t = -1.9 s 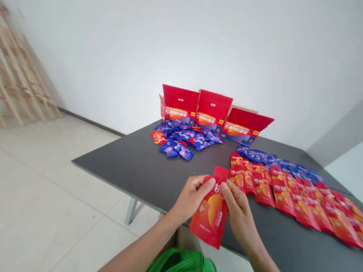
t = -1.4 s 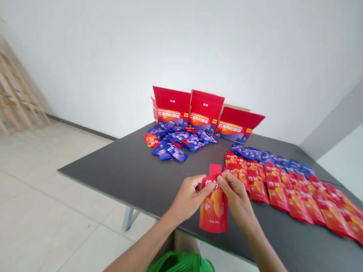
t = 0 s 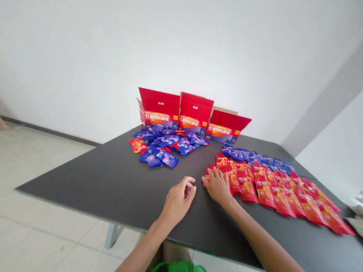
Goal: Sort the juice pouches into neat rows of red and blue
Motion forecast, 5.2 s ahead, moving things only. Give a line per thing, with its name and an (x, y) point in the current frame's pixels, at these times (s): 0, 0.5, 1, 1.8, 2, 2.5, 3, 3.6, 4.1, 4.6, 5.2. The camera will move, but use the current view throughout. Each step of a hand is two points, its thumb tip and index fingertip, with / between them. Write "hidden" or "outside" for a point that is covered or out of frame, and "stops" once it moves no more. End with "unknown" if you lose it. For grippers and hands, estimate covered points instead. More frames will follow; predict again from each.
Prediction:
blue juice pouch: (168, 159) (168, 159) (168, 159) (168, 161) (166, 158) (179, 180) (201, 196) (211, 173) (227, 143) (222, 144) (216, 146)
left hand: (194, 187)/(197, 185) (194, 188)/(196, 185) (192, 187)/(195, 184) (179, 178)/(181, 172) (173, 171)/(173, 166) (186, 169)/(185, 169) (205, 180)/(203, 190) (207, 166)/(202, 177) (202, 162)/(202, 161) (196, 158)/(197, 157) (195, 159)/(197, 158)
right hand: (204, 179)/(208, 170) (205, 177)/(211, 167) (206, 177)/(211, 167) (175, 160)/(178, 154) (169, 158)/(171, 155) (179, 192)/(175, 188) (206, 181)/(206, 192) (213, 162)/(214, 173) (227, 136)/(226, 139) unknown

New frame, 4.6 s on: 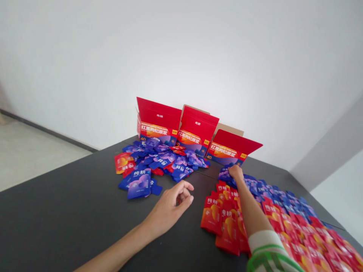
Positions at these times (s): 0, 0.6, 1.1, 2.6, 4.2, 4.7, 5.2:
blue juice pouch: (227, 174) (220, 174) (214, 179) hidden hidden hidden hidden
blue juice pouch: (181, 172) (181, 172) hidden (164, 201) (208, 182) (210, 178) (211, 175)
left hand: (193, 197)/(194, 193) (192, 199)/(195, 196) (184, 187)/(186, 182) (178, 183)/(181, 194) (186, 188)/(185, 192) (188, 192)/(188, 189) (188, 193)/(188, 189)

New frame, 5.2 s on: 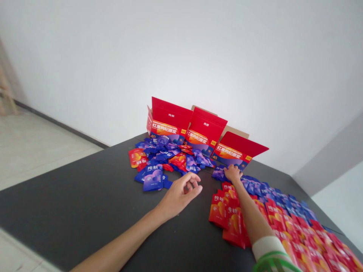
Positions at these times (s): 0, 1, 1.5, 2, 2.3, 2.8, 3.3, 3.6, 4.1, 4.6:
blue juice pouch: (204, 160) (204, 160) (198, 164) (201, 168) (153, 186) (182, 205) (187, 214) hidden hidden hidden
blue juice pouch: hidden hidden hidden hidden hidden hidden (210, 175) (206, 173) (204, 176) (201, 183)
left hand: (202, 187)/(201, 184) (190, 179)/(191, 174) (189, 180)/(191, 175) (191, 180)/(191, 175) (189, 171)/(203, 186) (207, 193)/(207, 193) (206, 194)/(204, 194) (199, 183)/(199, 183) (194, 177)/(195, 177) (199, 188)/(199, 171)
right hand: (224, 168)/(228, 167) (196, 165)/(198, 156) (199, 168)/(201, 163) (211, 163)/(209, 164) (204, 192)/(193, 184) (209, 186)/(212, 181) (214, 174)/(213, 177) (203, 177)/(208, 172) unknown

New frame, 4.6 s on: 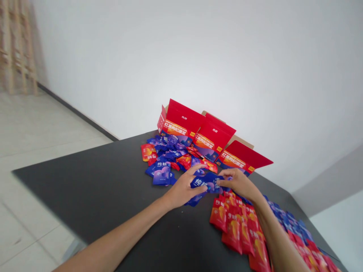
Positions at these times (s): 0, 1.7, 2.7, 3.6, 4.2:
blue juice pouch: (194, 197) (192, 193) (192, 193) (193, 191) (204, 204)
blue juice pouch: (209, 184) (218, 183) (219, 178) (220, 177) (222, 175)
left hand: (208, 188)/(209, 172) (203, 186)/(204, 185) (204, 186)/(201, 190) (204, 187)/(201, 191) (209, 187)/(200, 200)
right hand: (216, 182)/(218, 184) (218, 174)/(219, 173) (226, 177)/(230, 177) (215, 176)/(217, 171) (218, 193)/(204, 195)

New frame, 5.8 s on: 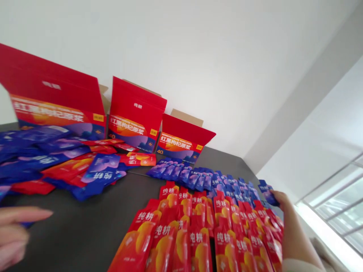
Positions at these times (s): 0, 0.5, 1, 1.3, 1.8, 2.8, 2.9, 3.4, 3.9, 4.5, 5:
blue juice pouch: (102, 169) (102, 169) (102, 169) (102, 169) (89, 176) hidden hidden hidden (102, 218) (149, 181) (138, 187)

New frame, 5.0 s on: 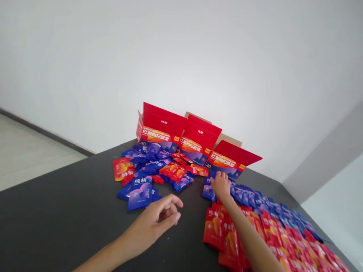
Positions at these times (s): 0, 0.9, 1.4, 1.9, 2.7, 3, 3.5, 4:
blue juice pouch: (183, 182) (183, 182) (178, 184) (188, 187) (170, 208) (167, 214) (167, 234) (171, 233)
left hand: (180, 213)/(182, 211) (177, 207)/(179, 199) (175, 205)/(177, 198) (170, 198)/(173, 191) (177, 200)/(183, 208) (178, 206)/(177, 211) (182, 211)/(182, 214) (181, 210)/(176, 221)
right hand: (212, 178)/(216, 174) (192, 181)/(194, 175) (170, 187)/(178, 169) (181, 194)/(188, 180) (182, 229)/(174, 204) (179, 225)/(176, 214) (180, 211)/(179, 221) (183, 206)/(180, 222)

